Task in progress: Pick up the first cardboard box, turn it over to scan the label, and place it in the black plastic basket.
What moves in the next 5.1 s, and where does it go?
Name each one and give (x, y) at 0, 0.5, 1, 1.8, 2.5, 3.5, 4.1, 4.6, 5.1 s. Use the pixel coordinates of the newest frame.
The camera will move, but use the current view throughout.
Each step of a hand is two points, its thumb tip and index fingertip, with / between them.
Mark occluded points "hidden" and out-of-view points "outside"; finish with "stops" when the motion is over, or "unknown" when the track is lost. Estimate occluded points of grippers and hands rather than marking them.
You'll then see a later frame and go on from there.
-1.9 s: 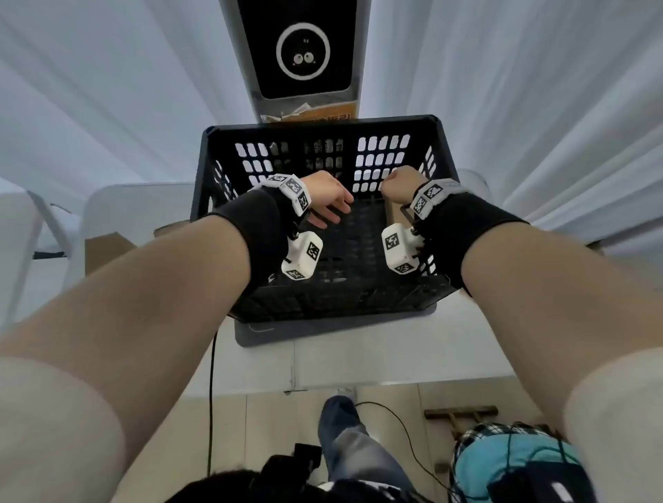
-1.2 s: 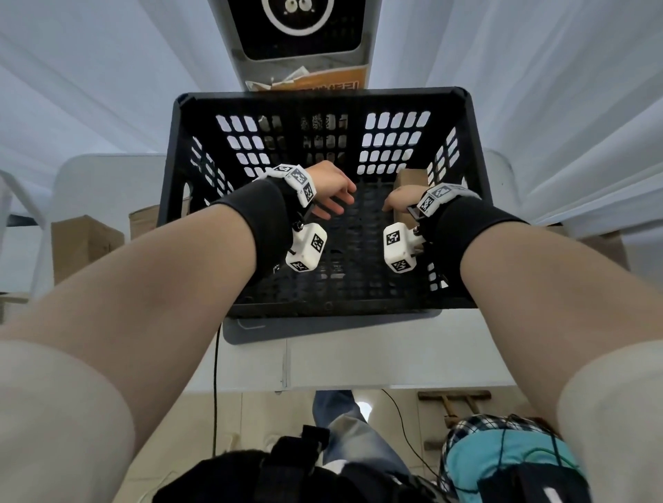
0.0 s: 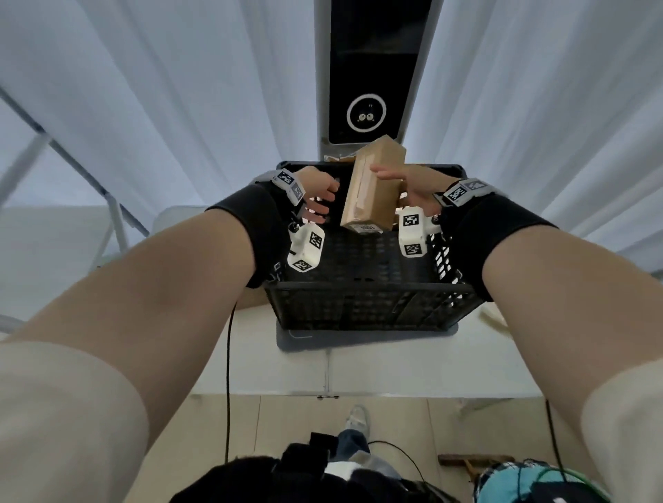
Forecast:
small narrow cardboard box: (372, 186) (346, 82) (387, 23) (451, 15) (413, 68) (418, 182) (416, 217) (415, 241) (416, 239)
left hand: (338, 188)/(340, 192) (331, 56)/(334, 96) outside/(362, 15) outside (407, 33)/(367, 9) (401, 170)/(400, 158) (410, 199)/(406, 212) (420, 212)/(418, 232) (413, 213)/(410, 233)
right hand: (377, 176)/(371, 169) (388, 64)/(363, 53) outside/(427, 4) outside/(458, 5) (463, 12)/(437, 51) (420, 168)/(421, 177) (411, 201)/(417, 213) (413, 213)/(418, 227) (415, 214)/(411, 228)

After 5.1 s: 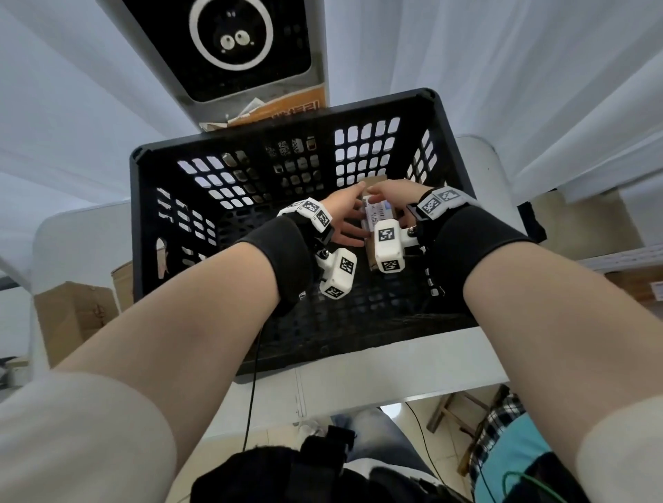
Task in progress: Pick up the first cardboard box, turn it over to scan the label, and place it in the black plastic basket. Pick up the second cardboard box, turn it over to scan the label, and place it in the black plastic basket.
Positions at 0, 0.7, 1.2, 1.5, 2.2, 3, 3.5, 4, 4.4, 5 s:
small narrow cardboard box: (379, 216) (390, 206) stops
wide cardboard box with pink stamp: (124, 284) (124, 284) (124, 284) (124, 284) (124, 284) (124, 284) (120, 310) (137, 311) (110, 302) outside
left hand: (367, 184)/(369, 209) (365, 179)/(366, 201) (292, 191)/(307, 209) (153, 192)/(197, 214) outside (11, 295)/(50, 300) (73, 291)/(97, 295) (87, 300)/(111, 304) (54, 293)/(85, 296) outside
right hand: (369, 188)/(368, 207) (377, 193)/(379, 195) (309, 196)/(319, 196) (176, 214)/(210, 205) outside (62, 287)/(92, 276) (104, 297)/(137, 279) (134, 299)/(157, 292) (117, 289)/(133, 282) outside

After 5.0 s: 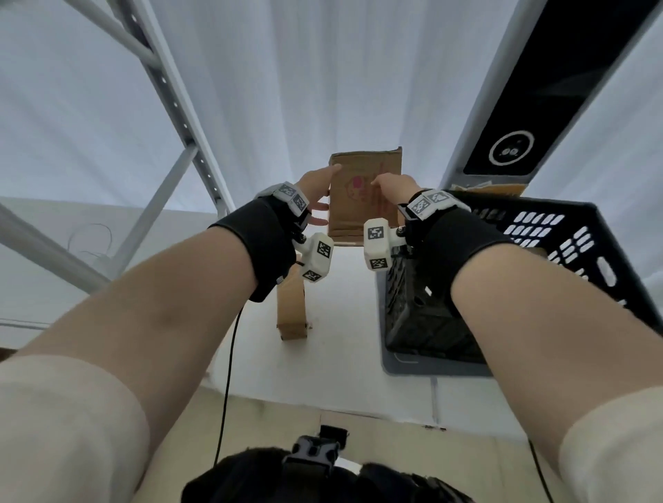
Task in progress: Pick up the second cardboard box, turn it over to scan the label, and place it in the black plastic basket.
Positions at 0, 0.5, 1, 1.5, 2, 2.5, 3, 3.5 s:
wide cardboard box with pink stamp: (364, 196) (559, 133) outside hidden hidden hidden hidden hidden
left hand: (345, 166)/(343, 182) (528, 115)/(518, 96) outside unknown
right hand: (384, 185)/(377, 185) (620, 107)/(592, 107) outside unknown

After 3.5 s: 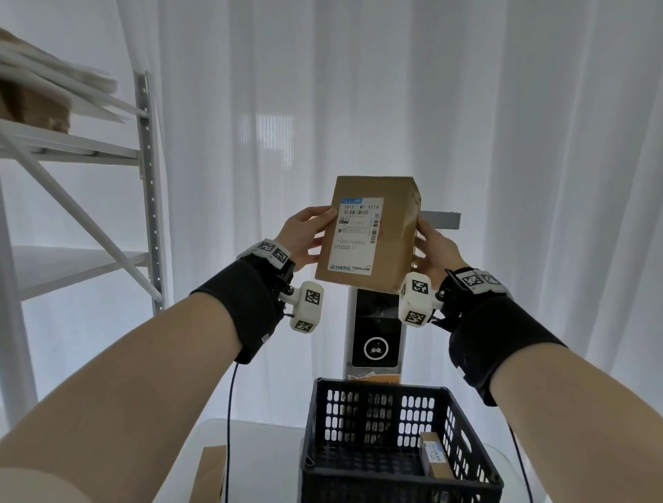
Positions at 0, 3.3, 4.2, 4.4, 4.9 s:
wide cardboard box with pink stamp: (369, 232) (383, 438) (381, 453) stops
left hand: (336, 213)/(335, 214) (368, 408)/(364, 423) (372, 416)/(366, 431) (367, 404)/(361, 415) (315, 384)/(320, 396)
right hand: (412, 213)/(404, 226) (398, 421)/(390, 429) (404, 434)/(398, 431) (387, 422)/(386, 422) (331, 390)/(325, 389)

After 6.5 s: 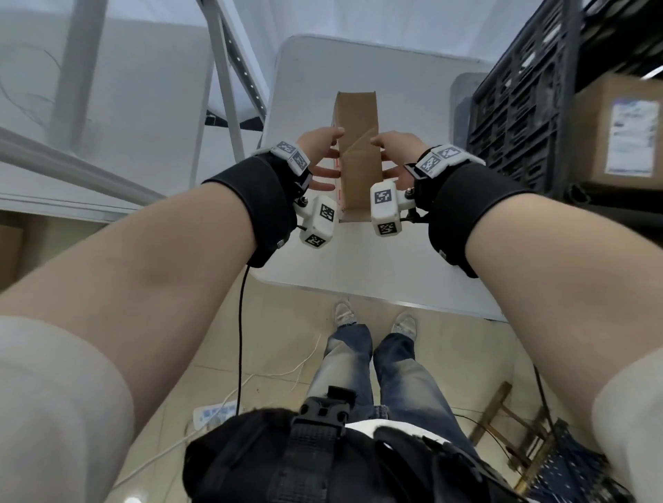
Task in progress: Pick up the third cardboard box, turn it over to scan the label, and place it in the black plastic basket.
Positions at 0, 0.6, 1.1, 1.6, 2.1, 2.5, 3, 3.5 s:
long cardboard box with red-printed tape: (357, 156) outside hidden hidden hidden hidden hidden hidden
left hand: (346, 133)/(344, 143) outside unknown
right hand: (367, 141)/(370, 148) outside unknown

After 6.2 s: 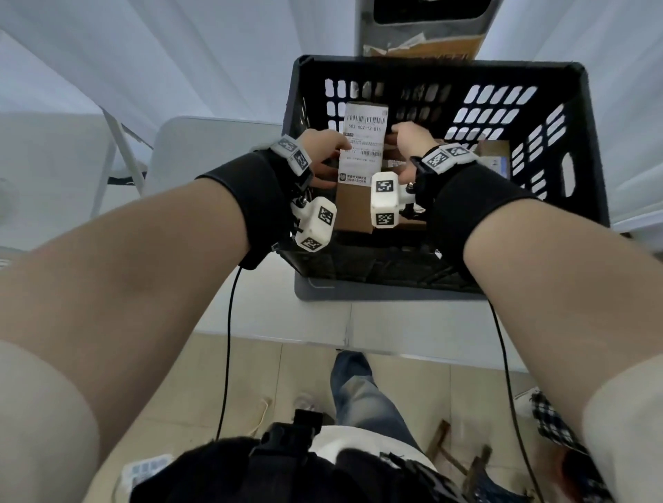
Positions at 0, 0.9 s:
right hand: (390, 133)/(374, 141) (365, 139)/(357, 149)

